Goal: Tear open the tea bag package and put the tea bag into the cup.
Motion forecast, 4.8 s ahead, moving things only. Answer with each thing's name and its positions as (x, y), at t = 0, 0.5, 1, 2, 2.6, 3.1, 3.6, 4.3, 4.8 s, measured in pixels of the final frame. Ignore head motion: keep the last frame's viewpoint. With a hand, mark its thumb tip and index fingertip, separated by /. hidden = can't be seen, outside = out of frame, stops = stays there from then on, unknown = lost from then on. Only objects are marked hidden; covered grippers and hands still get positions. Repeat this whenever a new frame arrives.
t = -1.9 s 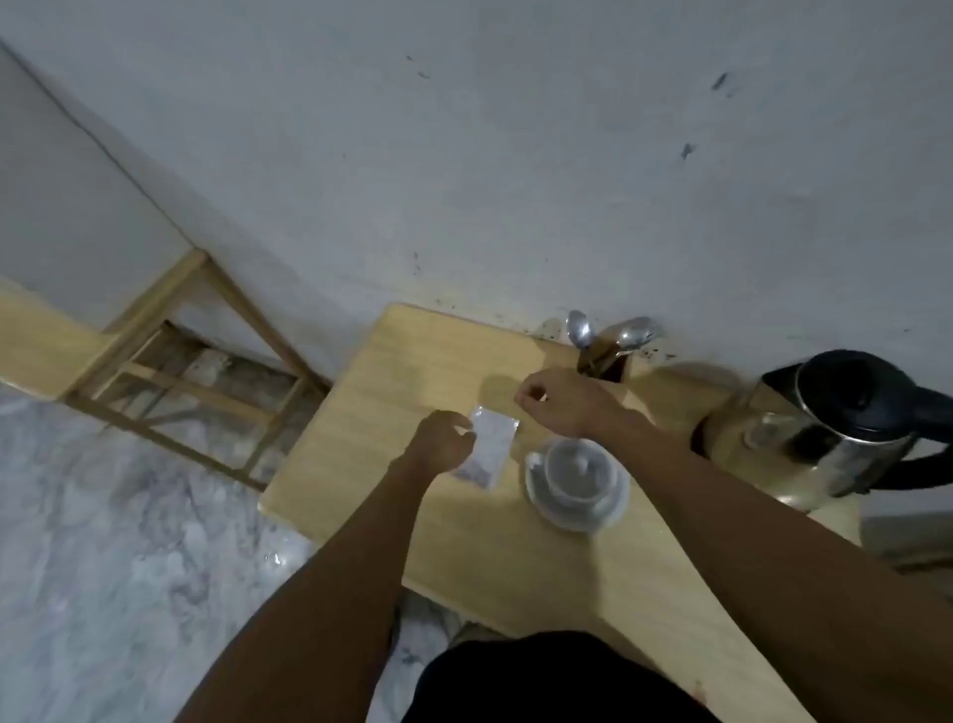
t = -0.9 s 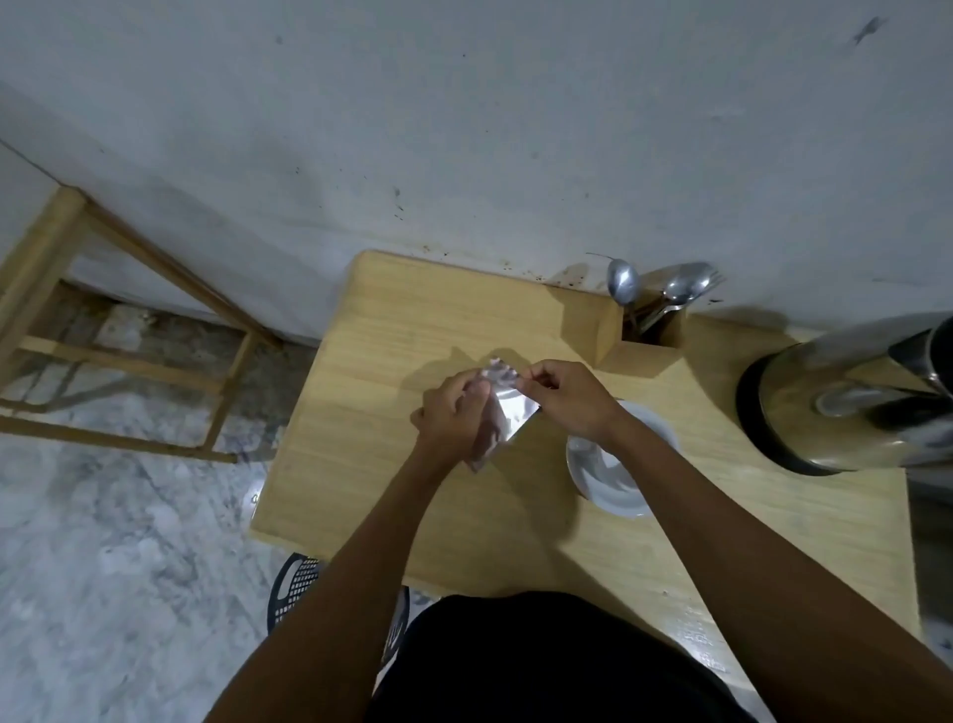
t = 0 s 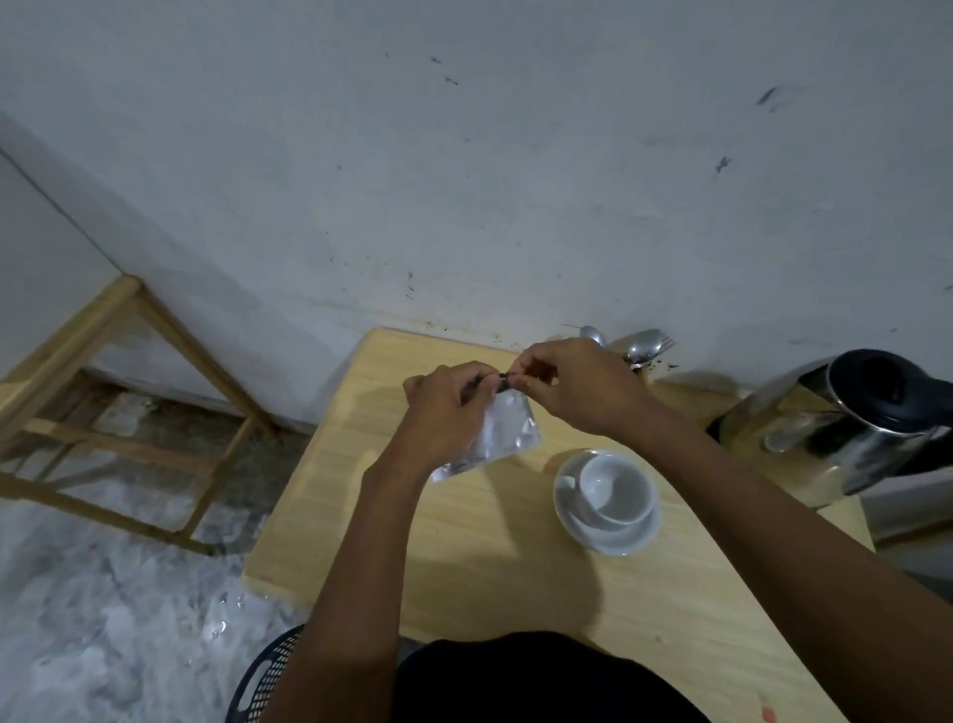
silver foil tea packet: (497, 429) (498, 420) (504, 422) (500, 418) (483, 412) (468, 437) (508, 453) (625, 481) (654, 479)
narrow silver foil strip: hidden hidden hidden hidden (549, 423) (498, 462) (488, 500) stops
left hand: (491, 374)/(507, 394) (500, 360)/(515, 375) (503, 366)/(526, 381) (496, 351)/(513, 376) (463, 355)/(482, 374) (457, 386)/(467, 389) (502, 402)/(511, 402) (619, 454)/(590, 480) (572, 497)/(568, 476)
right hand: (511, 375)/(512, 381) (514, 368)/(516, 370) (527, 376)/(532, 382) (533, 369)/(530, 384) (570, 408)/(569, 408) (513, 432)/(513, 428) (527, 444)/(519, 452) (633, 526)/(635, 502) (687, 498)/(678, 496)

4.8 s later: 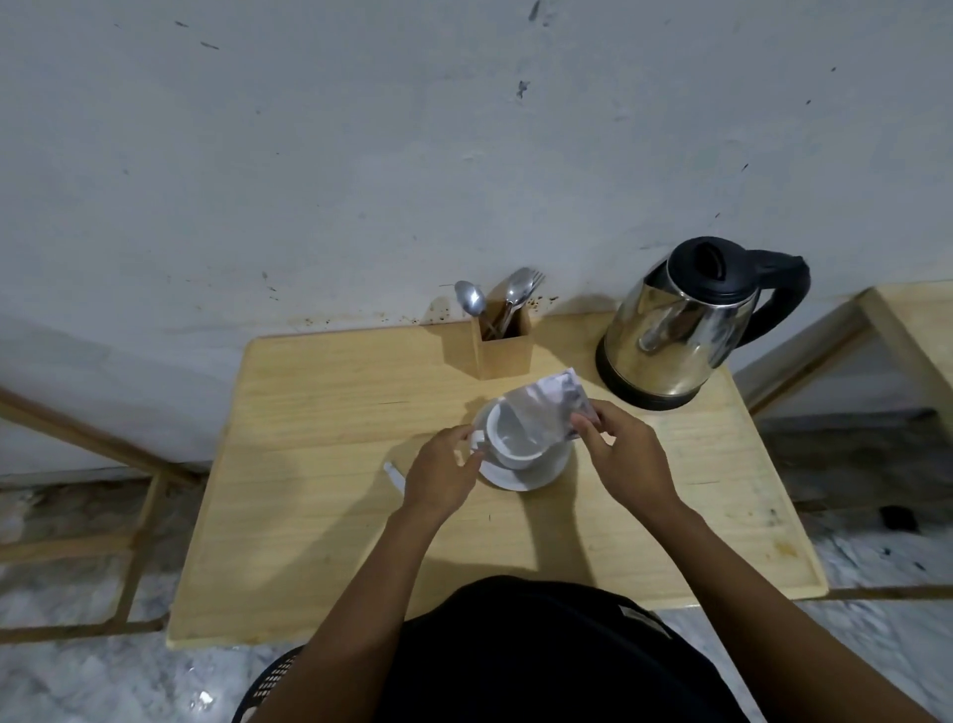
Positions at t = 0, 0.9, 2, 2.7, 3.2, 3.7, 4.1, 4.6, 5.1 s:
silver foil tea packet: (548, 408) (522, 409) (518, 400) (525, 400) (525, 399) (525, 390) (533, 384) (535, 388) (537, 392)
left hand: (483, 449)/(477, 430) (502, 412)/(502, 420) (508, 404)/(496, 430) (503, 398)/(505, 394) (507, 398)/(509, 394) (495, 401)/(498, 405) (501, 399)/(504, 402) stops
right hand: (578, 416)/(572, 417) (545, 392)/(543, 390) (546, 391)/(541, 389) (556, 384)/(550, 381) (553, 388)/(548, 383) (557, 389)/(553, 387) (558, 383)/(555, 378) (560, 386)/(559, 381) (562, 389)/(568, 392)

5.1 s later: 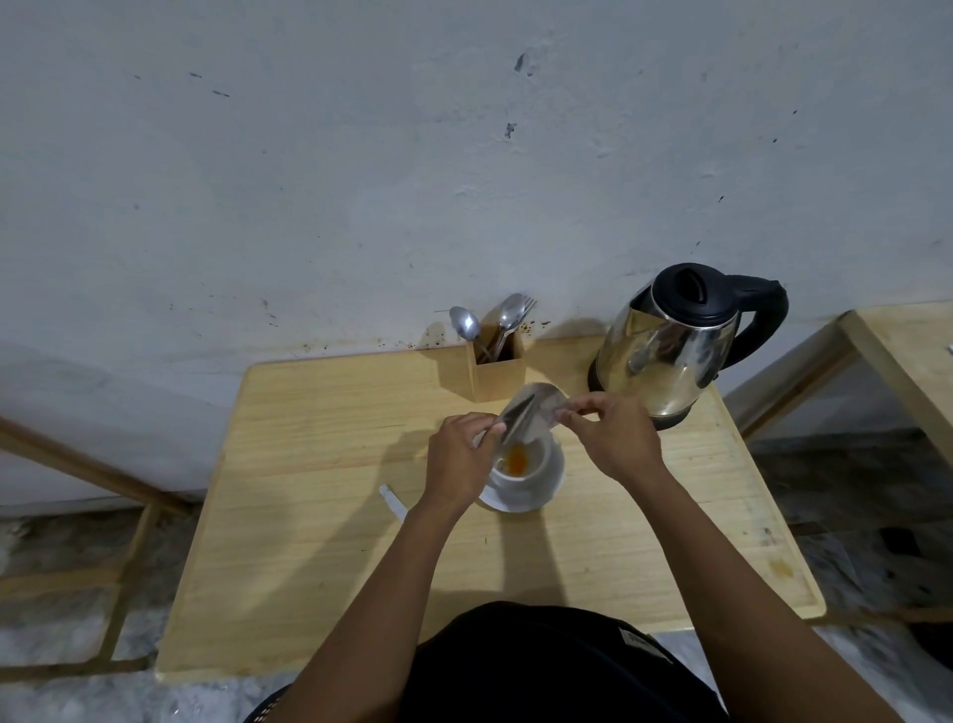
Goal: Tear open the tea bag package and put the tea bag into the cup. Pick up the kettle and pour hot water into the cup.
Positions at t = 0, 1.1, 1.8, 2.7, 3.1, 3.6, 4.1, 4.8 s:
silver foil tea packet: (530, 413) (407, 475) (406, 485) stops
left hand: (498, 423)/(505, 426) (413, 479)/(387, 467) (468, 455)/(459, 444) (481, 449)/(490, 466) (483, 451)/(492, 467) (486, 449)/(492, 459) (488, 449)/(494, 456) (491, 446)/(491, 448)
right hand: (554, 409)/(560, 412) (501, 469)/(524, 423) (565, 423)/(565, 415) (759, 282)/(754, 279) (736, 265)/(745, 313) (737, 268)/(761, 314) (735, 279)/(766, 323) (689, 266)/(724, 311)

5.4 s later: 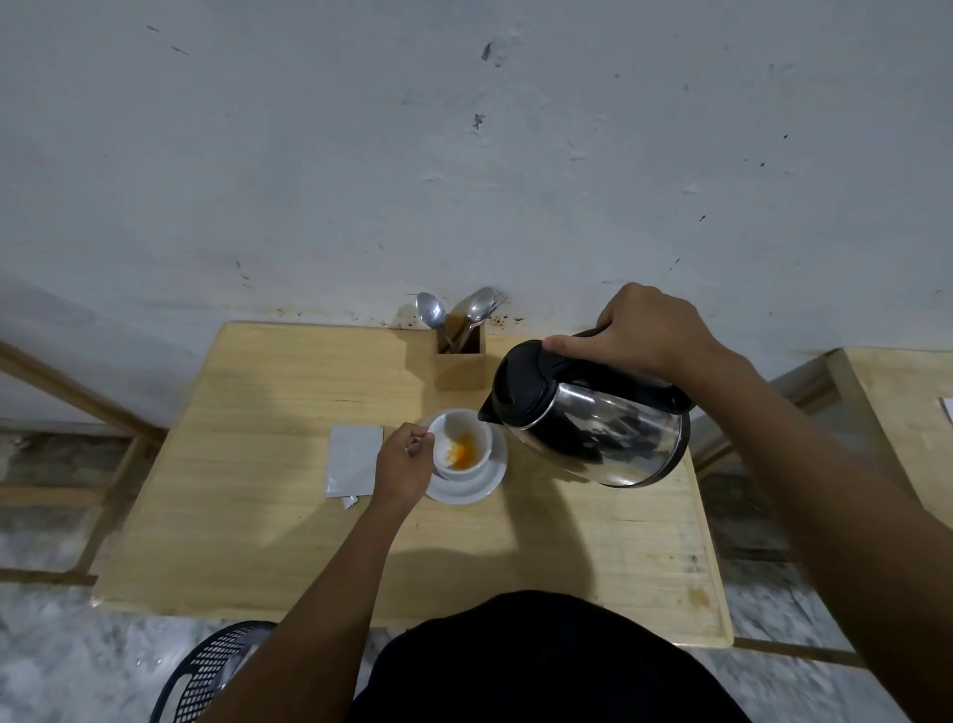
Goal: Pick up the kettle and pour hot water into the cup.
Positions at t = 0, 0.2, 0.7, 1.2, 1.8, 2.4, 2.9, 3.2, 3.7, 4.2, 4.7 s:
steel electric kettle with black handle: (585, 414) (583, 415) (586, 413) (602, 415) (603, 422) (603, 416) (604, 415) (597, 414) (609, 399) (631, 360) (622, 361)
right hand: (545, 343)/(630, 344) (531, 349)/(613, 345) (524, 346)/(605, 344) (538, 344)/(622, 340) (540, 353)/(623, 344) (538, 349)/(622, 338) (540, 347)/(623, 342) (548, 347)/(631, 347) (646, 317)/(695, 360) (709, 295)/(726, 345) (702, 290)/(708, 335)

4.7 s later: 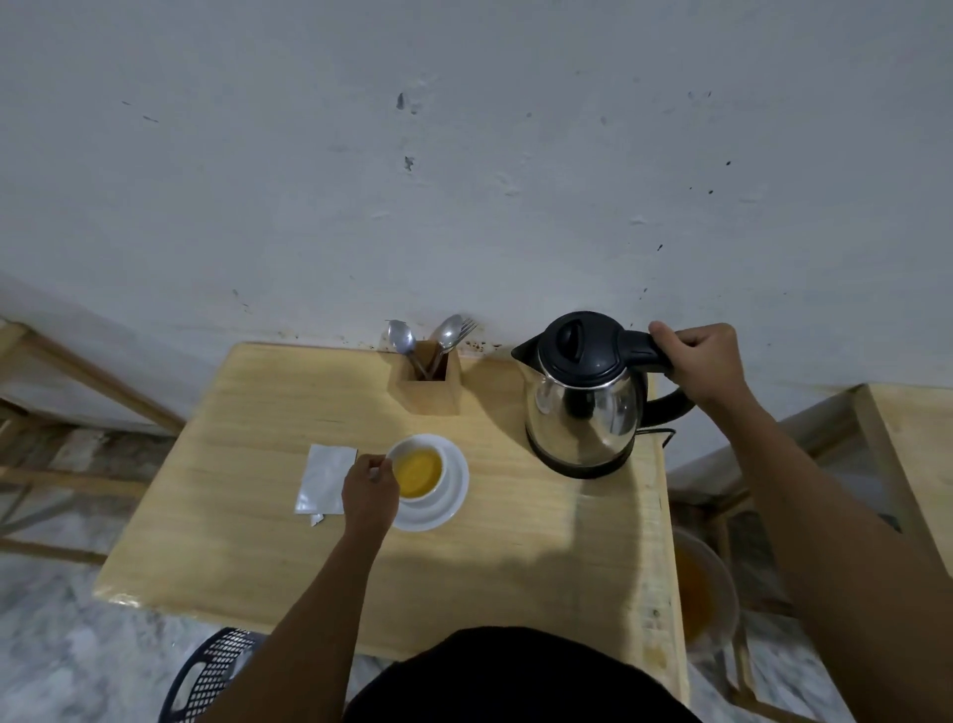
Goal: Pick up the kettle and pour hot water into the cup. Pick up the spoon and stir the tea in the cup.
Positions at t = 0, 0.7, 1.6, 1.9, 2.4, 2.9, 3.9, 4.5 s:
steel electric kettle with black handle: (582, 394) (594, 398) (604, 393) stops
metal spoon: (405, 344) (405, 344) (405, 344) (405, 344) (407, 341) (408, 341) (433, 464) (412, 480)
right hand: (649, 324)/(668, 370) (669, 335)/(693, 383) (470, 373)/(465, 368) (421, 368)/(422, 372) (422, 360)/(428, 367) (410, 354)/(421, 361) (464, 491)/(461, 509) (447, 467)/(457, 468)

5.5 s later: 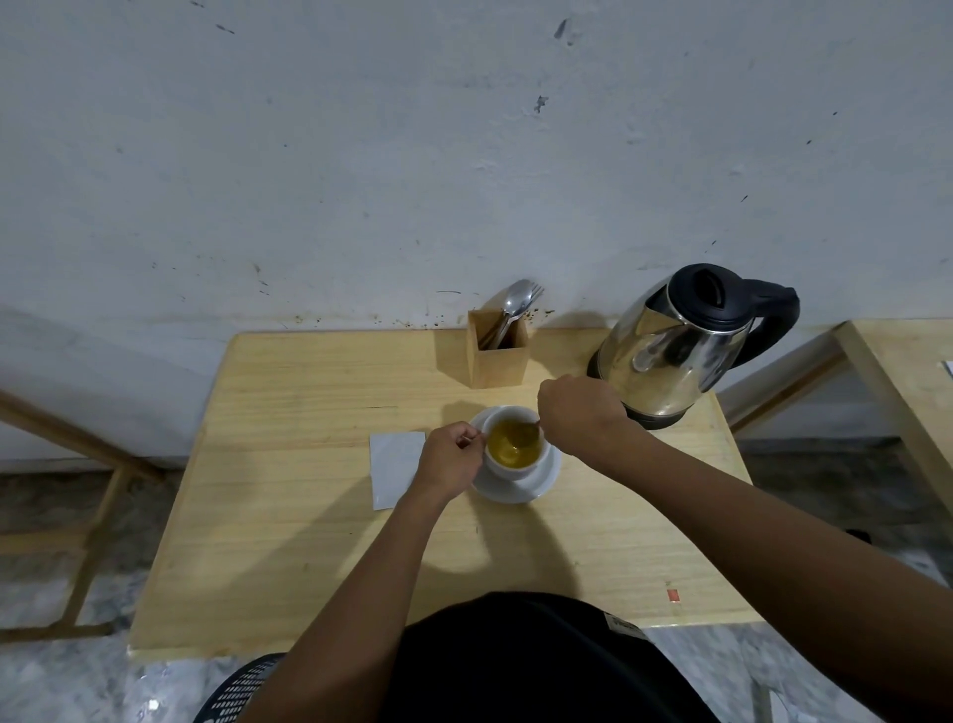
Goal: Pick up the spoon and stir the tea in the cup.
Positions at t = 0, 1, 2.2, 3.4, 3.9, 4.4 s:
metal spoon: (526, 431) (522, 429) (549, 427) (544, 429) (545, 429) (611, 444)
right hand: (548, 407)/(552, 398) (549, 413)/(549, 413) (584, 460)/(575, 444) (583, 471)/(573, 455) (589, 466)/(574, 460) (627, 487)/(614, 493)

